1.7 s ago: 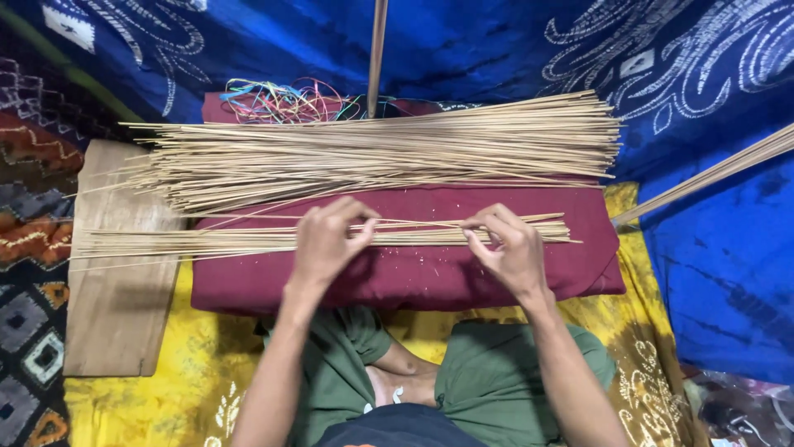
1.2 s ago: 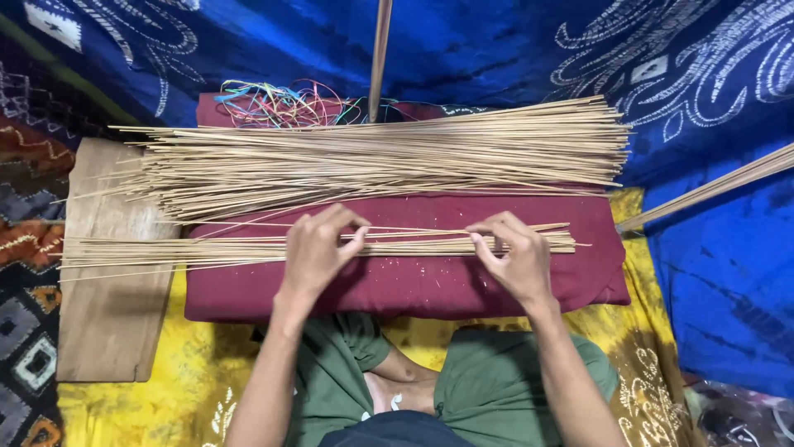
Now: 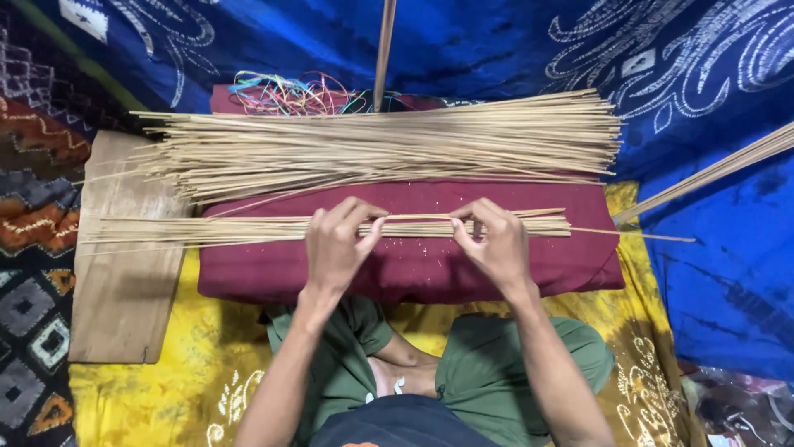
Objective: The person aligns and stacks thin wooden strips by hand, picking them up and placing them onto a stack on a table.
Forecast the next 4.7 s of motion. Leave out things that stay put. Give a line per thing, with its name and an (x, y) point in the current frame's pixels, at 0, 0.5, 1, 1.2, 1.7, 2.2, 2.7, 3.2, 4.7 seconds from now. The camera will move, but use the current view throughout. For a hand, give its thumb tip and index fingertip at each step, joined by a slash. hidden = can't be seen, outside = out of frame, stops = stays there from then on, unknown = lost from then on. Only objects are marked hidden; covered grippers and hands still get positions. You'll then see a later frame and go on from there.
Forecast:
single thin wooden strip: (428, 216) (426, 228) (436, 232) (415, 222) (421, 221) (422, 221) (422, 219) (422, 229) (388, 227)
left hand: (380, 222)/(383, 219) (397, 236)/(402, 232) (395, 240)/(399, 236) (374, 232)/(377, 226) (404, 233)/(408, 230) (386, 229)/(391, 226) (377, 225)/(378, 222) (402, 233)/(405, 230) (392, 235)/(393, 230)
right hand: (456, 224)/(454, 219) (433, 237)/(428, 233) (432, 240)/(428, 236) (455, 231)/(453, 226) (428, 231)/(424, 225) (437, 228)/(439, 225) (450, 225)/(452, 224) (440, 235)/(438, 232) (445, 231)/(442, 234)

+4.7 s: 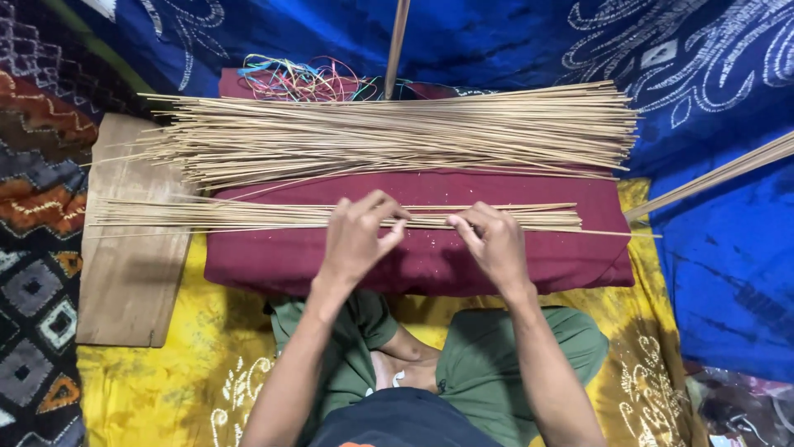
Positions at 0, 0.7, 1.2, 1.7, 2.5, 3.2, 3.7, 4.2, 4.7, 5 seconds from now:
single thin wooden strip: (397, 216) (344, 209) (302, 207) (303, 206) (308, 205) (362, 206) (351, 208) (340, 206) (379, 208) (402, 210)
left hand: (401, 224)/(403, 219) (386, 219)/(390, 214) (411, 223)/(415, 217) (391, 219)/(394, 214) (370, 213)/(369, 211) (387, 218)/(390, 212) (366, 214)/(369, 212) (362, 214)/(363, 208) (397, 216)/(398, 209) (386, 215)/(388, 211)
right hand: (455, 222)/(451, 224) (473, 227)/(467, 221) (452, 231)/(443, 222) (479, 228)/(471, 219) (499, 225)/(490, 218) (489, 234)/(482, 227) (509, 229)/(504, 232) (505, 228)/(498, 232) (487, 228)/(480, 225) (501, 225)/(497, 221)

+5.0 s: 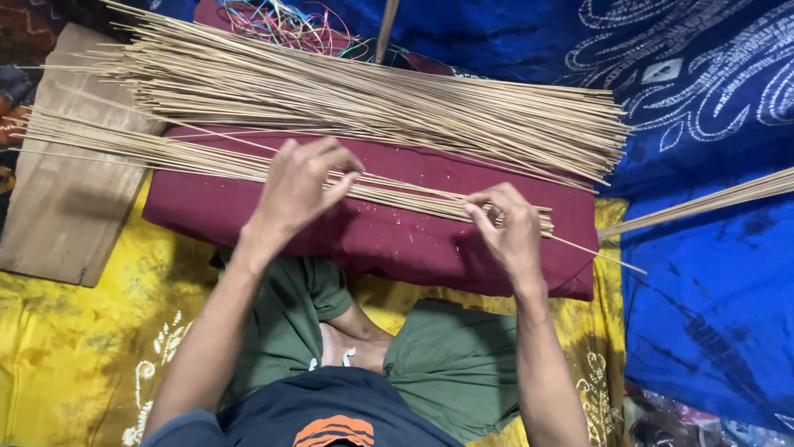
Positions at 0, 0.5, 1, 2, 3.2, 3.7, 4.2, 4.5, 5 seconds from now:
single thin wooden strip: (370, 175) (355, 168) (322, 156) (302, 166) hidden hidden hidden hidden hidden
left hand: (352, 177)/(354, 173) (360, 176)/(362, 171) (340, 169)/(342, 163) (370, 184)/(370, 180) (353, 205)/(356, 171) (346, 194)/(352, 181) (348, 195)/(353, 186) (351, 196)/(353, 185) (359, 200)/(360, 188)
right hand: (470, 208)/(467, 203) (457, 208)/(453, 210) (468, 209)/(465, 210) (437, 207)/(434, 198) (425, 214)/(442, 186) (511, 199)/(524, 178) (528, 203)/(537, 189) (522, 206)/(534, 195) (528, 210)/(534, 195)

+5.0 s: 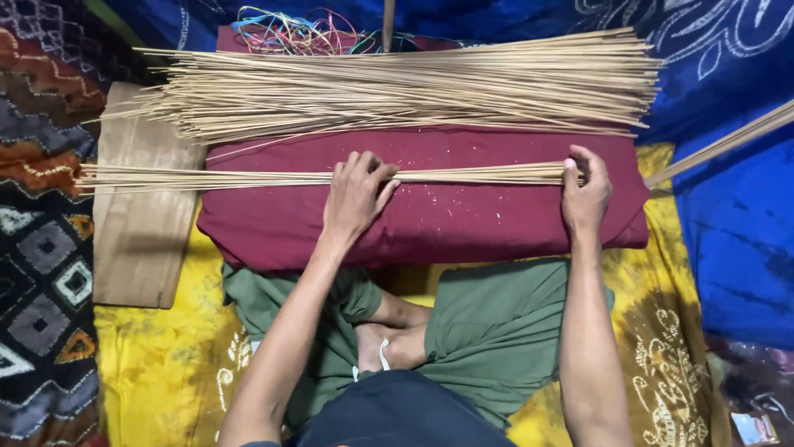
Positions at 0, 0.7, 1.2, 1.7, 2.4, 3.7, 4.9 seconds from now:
small bundle of thin wooden strips: (330, 179) (333, 178) (325, 169) (308, 156) (291, 48) (523, 42) (450, 10)
left hand: (394, 185)/(394, 173) (402, 184)/(398, 171) (404, 172)/(409, 154) (420, 179)/(412, 155) (398, 95)/(408, 83) (479, 134)/(446, 147) (455, 95)/(436, 131)
right hand: (566, 166)/(571, 149) (571, 171)/(573, 152) (535, 177)/(545, 161) (531, 170)/(537, 157) (514, 165)/(524, 172) (437, 180)/(438, 175) (400, 176)/(404, 159)

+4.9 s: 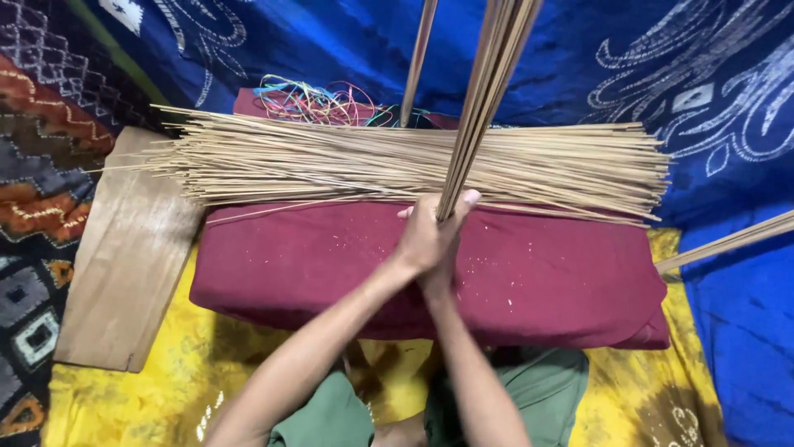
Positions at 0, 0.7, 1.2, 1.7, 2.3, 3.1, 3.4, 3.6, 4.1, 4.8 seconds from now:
small bundle of thin wooden strips: (475, 118) (467, 121) (504, 128) (484, 139) (485, 122) (514, 148) (531, 129) (559, 153) (525, 130) (547, 137)
left hand: (476, 197)/(455, 229) (469, 202)/(450, 238) (492, 214)/(466, 236) (482, 249)/(457, 252) (490, 212)/(458, 238) (488, 261)/(451, 267) (500, 217)/(474, 246) (503, 238)/(472, 259) (493, 217)/(469, 248) (511, 227)/(480, 254)
right hand: (411, 260)/(416, 241) (412, 260)/(418, 242) (429, 284)/(432, 270) (437, 304)/(438, 295) (436, 312)/(436, 308) (414, 271)/(414, 277) (416, 272)/(422, 281) (415, 271)/(420, 279) (404, 267)/(412, 265) (395, 265)/(408, 280)

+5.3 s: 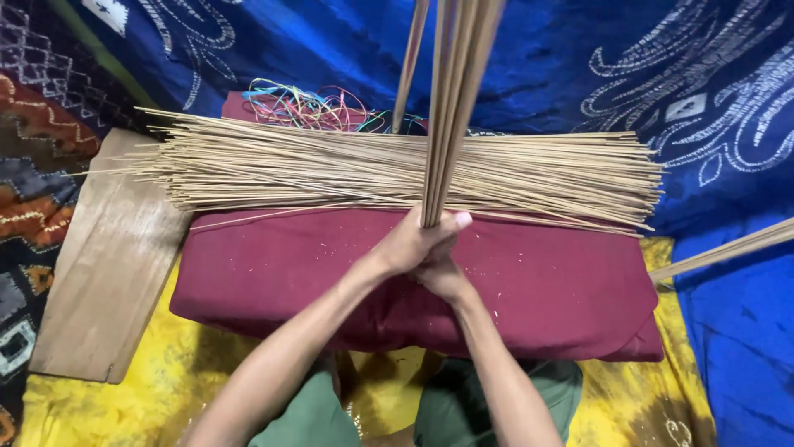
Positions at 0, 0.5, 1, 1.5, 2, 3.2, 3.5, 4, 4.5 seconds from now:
small bundle of thin wooden strips: (447, 130) (251, 134) (215, 196) (263, 245) (288, 242) (321, 246) (324, 240) (330, 243) (330, 243)
left hand: (467, 215)/(431, 250) (422, 208)/(395, 254) (469, 292)/(452, 277) (436, 267)/(422, 255) (440, 266)/(407, 254) (424, 259)/(410, 245) (425, 261)/(411, 246) (395, 207)/(400, 185) (404, 187)/(400, 177)
right hand: (409, 258)/(414, 266) (398, 275)/(410, 271) (472, 239)/(488, 260) (497, 252)/(512, 261) (531, 242)/(537, 260) (497, 241)/(510, 257) (476, 253)/(495, 252) (479, 217)/(485, 197) (472, 191)/(472, 184)

